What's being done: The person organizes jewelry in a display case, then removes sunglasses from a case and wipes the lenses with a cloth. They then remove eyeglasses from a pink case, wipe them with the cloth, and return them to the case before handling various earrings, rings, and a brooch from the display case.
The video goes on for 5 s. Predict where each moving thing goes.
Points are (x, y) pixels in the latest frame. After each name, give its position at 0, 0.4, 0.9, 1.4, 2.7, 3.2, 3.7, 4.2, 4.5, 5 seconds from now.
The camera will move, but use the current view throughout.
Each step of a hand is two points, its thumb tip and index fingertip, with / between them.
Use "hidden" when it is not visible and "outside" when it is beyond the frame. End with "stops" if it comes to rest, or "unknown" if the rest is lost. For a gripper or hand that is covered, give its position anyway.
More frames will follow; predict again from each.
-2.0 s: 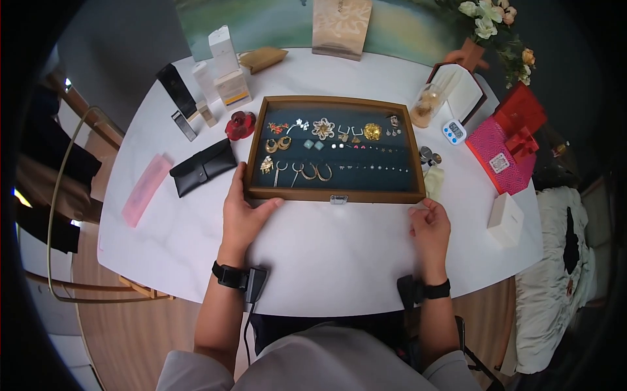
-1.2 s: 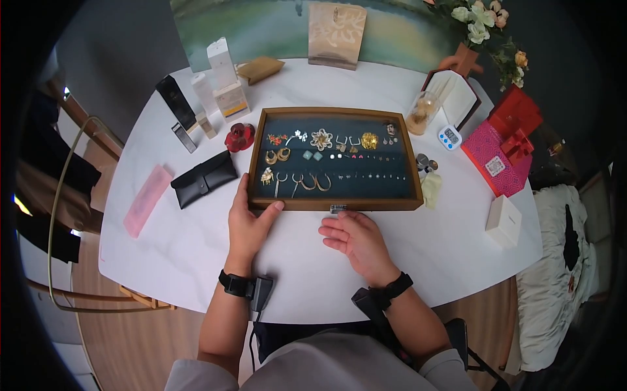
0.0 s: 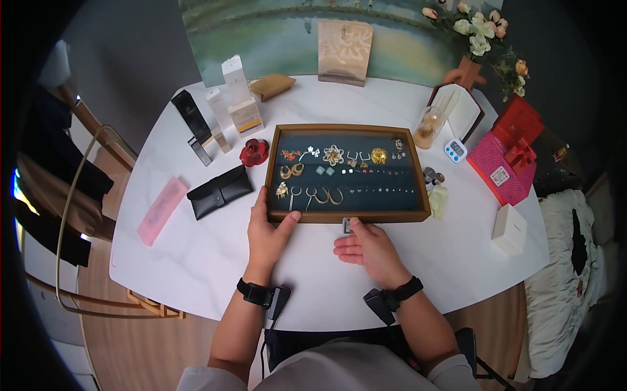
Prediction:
wooden jewelry display case with glass lid: (346, 173) (347, 173) (345, 173) (345, 173) (343, 148) (340, 137) stops
left hand: (296, 213)/(263, 188) (296, 214)/(263, 188) (295, 213)/(263, 188) (293, 214)/(262, 189) (294, 221)/(276, 207) (295, 220)/(279, 215) (294, 220)/(278, 213) (296, 222)/(280, 211) (296, 224)/(280, 214) (292, 218)/(279, 217)
right hand: (355, 218)/(346, 230) (356, 221)/(348, 233) (358, 233)/(361, 229) (356, 217)/(357, 211) (362, 50)/(363, 48) (355, 27)/(356, 28) (347, 33)/(354, 27) (420, 69)/(429, 60) (444, 182)/(446, 181) (443, 198)/(446, 193)

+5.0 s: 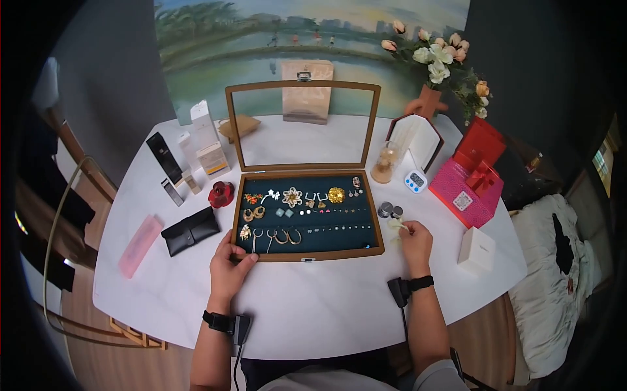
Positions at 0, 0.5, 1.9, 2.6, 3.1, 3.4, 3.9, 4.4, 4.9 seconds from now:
pale yellow cleaning cloth: (395, 229) (400, 226) (416, 231) (374, 249) (337, 262) (313, 270) (310, 261) stops
wide rose-gold ring: (356, 182) (356, 182) (356, 182) (323, 223) (292, 262) (298, 262) (295, 255) stops
left hand: (253, 257)/(242, 256) (247, 241)/(230, 220) (247, 228)/(235, 211) (247, 229)/(238, 215) (286, 257)/(281, 248) (302, 272)/(299, 254) (288, 259)/(294, 245) (293, 265)/(294, 244) (298, 268)/(298, 247)
right hand: (402, 230)/(405, 224) (408, 226)/(410, 223) (429, 214)/(425, 215) (351, 180)/(363, 178) (293, 260)/(294, 262) (302, 256)/(296, 262) (313, 255)/(306, 245) (307, 255)/(305, 250) (305, 253)/(304, 248)

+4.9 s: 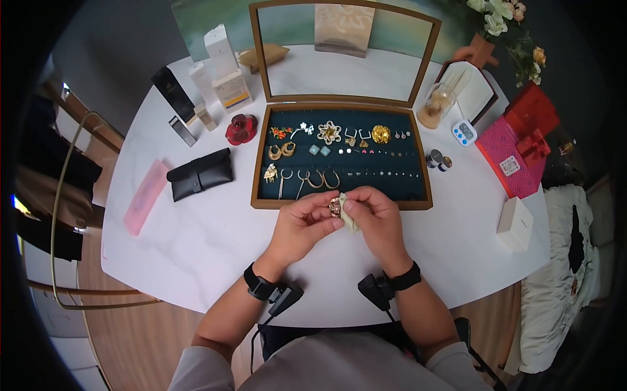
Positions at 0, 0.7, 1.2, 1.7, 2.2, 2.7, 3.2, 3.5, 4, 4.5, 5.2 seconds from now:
left hand: (338, 222)/(339, 194) (331, 216)/(336, 187) (333, 218)/(339, 191) (337, 224)/(345, 197) (338, 223)/(343, 196) (330, 215)/(337, 197) (336, 223)/(340, 208) stops
right hand: (348, 202)/(346, 196) (356, 200)/(353, 197) (343, 211)/(344, 203) (347, 208)/(349, 200) (353, 200)/(348, 199) (346, 208)/(344, 196) (343, 212)/(343, 206) (344, 212)/(344, 207) (339, 212)/(342, 206) (342, 208)/(347, 204) (337, 210)/(342, 206)

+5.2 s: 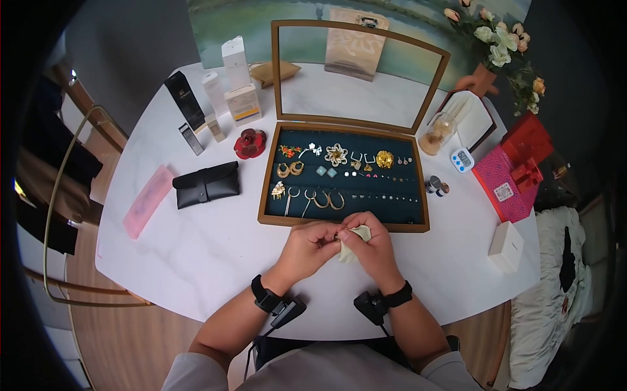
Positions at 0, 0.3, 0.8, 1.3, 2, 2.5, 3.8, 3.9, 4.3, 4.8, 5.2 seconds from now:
right hand: (343, 230)/(348, 226) (351, 223)/(353, 223) (364, 223)/(364, 219) (358, 227)/(355, 216) (353, 233)/(352, 226) (354, 234)/(352, 226) (353, 235)/(351, 223) (355, 232)/(352, 223) (353, 235)/(350, 226) (350, 237)/(348, 228) (358, 226)/(354, 223)

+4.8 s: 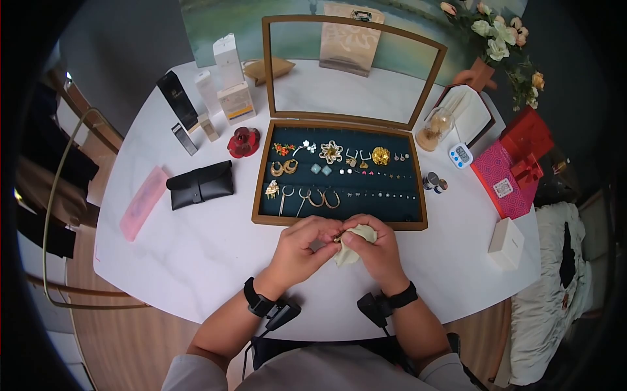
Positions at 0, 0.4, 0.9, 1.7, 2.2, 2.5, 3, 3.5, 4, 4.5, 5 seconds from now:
pale yellow cleaning cloth: (352, 244) (353, 243) (374, 232) (354, 245) (352, 242) (350, 245) (355, 243) (354, 242) (348, 241) (347, 248) (349, 250)
wide rose-gold ring: (337, 238) (337, 230) (335, 224) (335, 227) (338, 232) (335, 228) (343, 238) (341, 234) (334, 226) (337, 228) (339, 230)
left hand: (338, 244)/(339, 224) (335, 240)/(335, 219) (327, 227)/(332, 215) (331, 233)/(338, 212) (332, 238)/(338, 222) (329, 230)/(336, 216) (337, 240)/(344, 227) (334, 239)/(341, 224) (328, 230)/(335, 213) (331, 237)/(339, 219) (335, 240)/(341, 222)
right hand: (345, 237)/(343, 227) (353, 225)/(349, 222) (389, 213)/(383, 211) (349, 235)/(346, 225) (347, 240)/(344, 229) (344, 241)/(343, 232) (351, 231)/(349, 225) (354, 232)/(353, 223) (353, 236)/(349, 220) (344, 240)/(340, 236) (346, 234)/(348, 230)

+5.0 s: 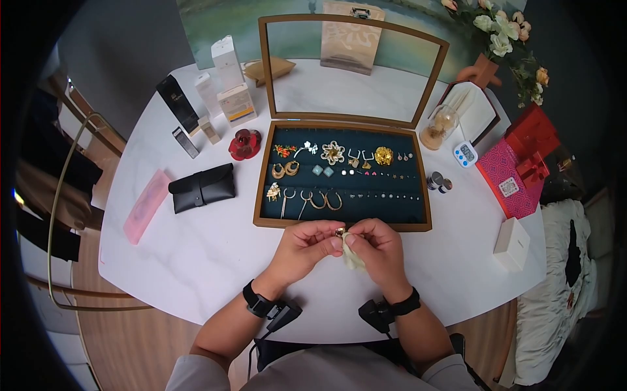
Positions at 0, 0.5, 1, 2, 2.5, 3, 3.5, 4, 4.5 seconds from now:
pale yellow cleaning cloth: (351, 253) (350, 256) (353, 254) (349, 256) (351, 253) (351, 253) (352, 250) (348, 251) (359, 240)
left hand: (336, 243)/(343, 224) (335, 240)/(340, 223) (340, 246)/(346, 230) (329, 236)/(338, 214) (327, 232)/(338, 211) (327, 230)/(337, 212) (328, 233)/(338, 214) (329, 233)/(340, 221) (333, 238)/(340, 214)
right hand: (348, 237)/(349, 233) (345, 241)/(345, 238) (349, 236)/(350, 231) (344, 243)/(345, 237) (347, 237)/(349, 233) (350, 236)/(351, 231) (351, 235)/(352, 230) (345, 237)/(346, 232) (362, 224)/(362, 218)

